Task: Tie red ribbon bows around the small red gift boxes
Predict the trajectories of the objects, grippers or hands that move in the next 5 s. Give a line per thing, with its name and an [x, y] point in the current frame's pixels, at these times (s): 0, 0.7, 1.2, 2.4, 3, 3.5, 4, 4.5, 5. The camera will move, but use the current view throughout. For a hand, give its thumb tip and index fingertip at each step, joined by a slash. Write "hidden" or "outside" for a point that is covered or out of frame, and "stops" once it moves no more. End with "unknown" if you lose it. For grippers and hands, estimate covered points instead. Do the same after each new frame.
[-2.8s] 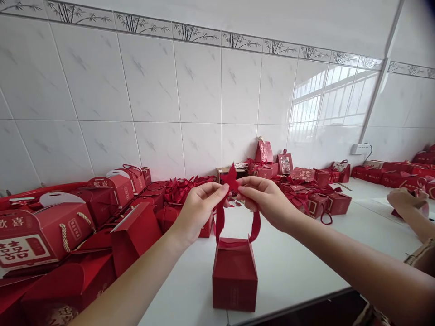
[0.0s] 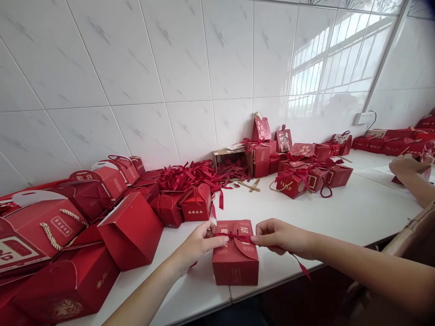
red satin ribbon: [238, 237] [246, 220] [232, 228] [236, 220] [225, 227] [227, 228] [230, 224] [233, 238] [232, 232]
left hand: [229, 237]/[221, 235] [241, 232]/[229, 215] [224, 228]/[223, 210] [230, 226]/[229, 217] [227, 232]/[223, 234] [226, 229]/[224, 229] [231, 231]/[223, 224] [230, 238]/[230, 241] [227, 236]/[231, 239]
right hand: [250, 240]/[267, 243] [250, 217]/[252, 224] [229, 230]/[234, 234] [228, 223]/[232, 242] [228, 228]/[227, 231] [225, 230]/[230, 242] [229, 227]/[227, 234] [249, 236]/[246, 238] [226, 226]/[229, 213]

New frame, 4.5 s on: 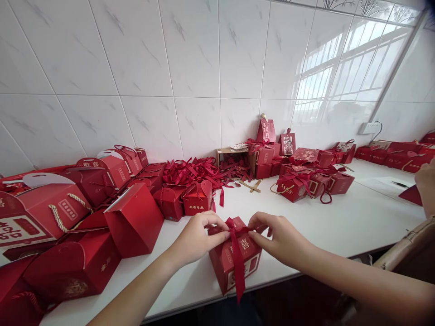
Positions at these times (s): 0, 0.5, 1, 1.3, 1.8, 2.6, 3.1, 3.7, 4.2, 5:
small red gift box with gold print: [235, 256] [234, 256] [233, 258] [230, 255] [230, 255] [234, 257] [233, 254] [233, 256] [225, 257] [271, 178]
red satin ribbon: [235, 234] [233, 228] [227, 233] [224, 236] [222, 239] [230, 235] [224, 237] [228, 235] [224, 237] [276, 169]
left hand: [232, 234]/[232, 237] [229, 231]/[233, 235] [226, 234]/[229, 235] [222, 230]/[222, 232] [229, 240]/[229, 240] [238, 226]/[233, 230] [237, 235]/[230, 232] [233, 231]/[229, 233] [201, 238]/[195, 222] [201, 254]/[192, 237]
right hand: [250, 233]/[247, 235] [230, 222]/[232, 210] [239, 232]/[234, 228] [247, 239]/[226, 240] [248, 241]/[225, 245] [245, 223]/[250, 218] [243, 223]/[253, 217] [243, 224]/[255, 222] [242, 265]/[218, 246] [225, 239]/[231, 217]

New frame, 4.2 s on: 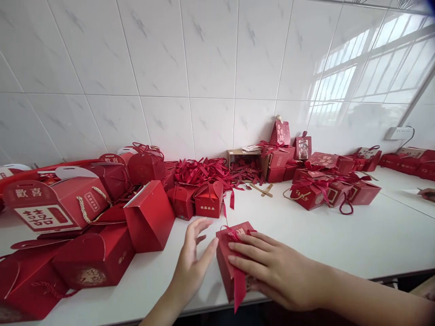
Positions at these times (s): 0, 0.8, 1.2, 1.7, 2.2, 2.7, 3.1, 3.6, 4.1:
small red gift box with gold print: [236, 260] [284, 182] stops
red satin ribbon: [235, 239] [290, 173] stops
left hand: [215, 239]/[209, 222] [212, 254]/[203, 237] [214, 255]/[204, 236] [219, 259]/[207, 231] [220, 237]/[205, 222] unknown
right hand: [258, 272]/[233, 250] [236, 242]/[243, 219] [235, 233]/[247, 214] [229, 209]/[235, 195] [228, 205]/[230, 197] [229, 205]/[231, 197] [233, 207]/[234, 200] [234, 206]/[235, 201] [236, 201]/[237, 199]

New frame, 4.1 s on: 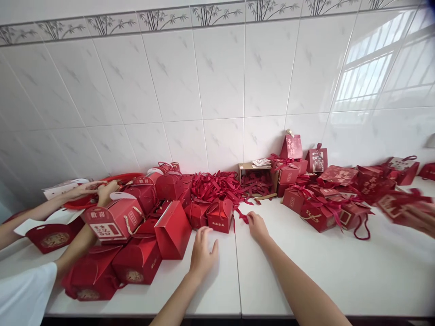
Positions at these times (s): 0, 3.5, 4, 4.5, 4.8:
red satin ribbon: [243, 216] [242, 201] stops
right hand: [245, 217]/[246, 214] [250, 194]/[250, 198] stops

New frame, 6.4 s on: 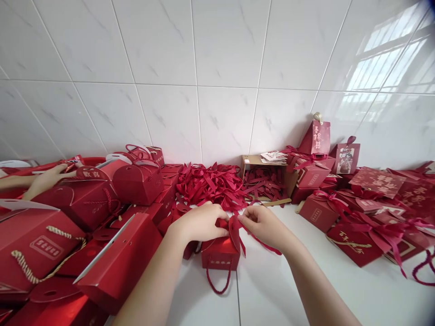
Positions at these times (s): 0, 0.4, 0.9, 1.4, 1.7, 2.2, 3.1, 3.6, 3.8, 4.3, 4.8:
small red gift box with cord handle: [221, 245] [220, 248] [221, 247] [222, 243] [226, 237] [252, 234] [253, 246] [253, 240] stops
red satin ribbon: [262, 243] [242, 230] [246, 232] [260, 212] [297, 208] [294, 235] [267, 257] [225, 203] [236, 207] [258, 221] [261, 219]
left hand: [229, 231]/[230, 230] [226, 227]/[228, 231] [224, 211]/[221, 218] [220, 238]/[211, 228] [220, 230]/[220, 213] [235, 219]/[239, 212] [239, 218]/[234, 226] [191, 165]/[188, 163] [235, 199]/[235, 197] [245, 229]/[236, 219] [232, 217]/[224, 211]
right hand: [239, 217]/[250, 228] [241, 219]/[248, 229] [232, 215]/[226, 212] [278, 194]/[272, 200] [366, 178]/[357, 180] [318, 187]/[313, 195] [240, 220]/[246, 229] [272, 218]/[264, 212] [270, 225]/[266, 216] [271, 231]/[261, 221] [285, 215]/[286, 221]

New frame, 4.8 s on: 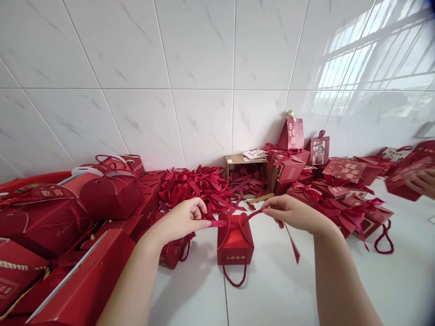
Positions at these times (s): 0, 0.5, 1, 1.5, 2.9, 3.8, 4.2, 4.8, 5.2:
small red gift box with cord handle: [235, 240] [235, 240] [235, 240] [232, 242] [234, 277] [241, 270] [233, 273] [239, 266] [241, 259]
red satin ribbon: [241, 219] [236, 220] [234, 215] [232, 216] [234, 238] [235, 215] [229, 217] [240, 236] [241, 245]
left hand: [212, 221]/[205, 216] [174, 218]/[171, 219] [183, 193]/[186, 185] [197, 173]/[185, 155] [208, 185]/[211, 180] [230, 215]/[228, 185] [224, 205]/[223, 189] [182, 217]/[197, 218] [176, 246]/[192, 246]
right hand: [263, 212]/[265, 218] [271, 198]/[282, 213] [281, 169]/[253, 180] [263, 180]/[270, 161] [282, 183]/[285, 184] [246, 210]/[231, 216] unknown

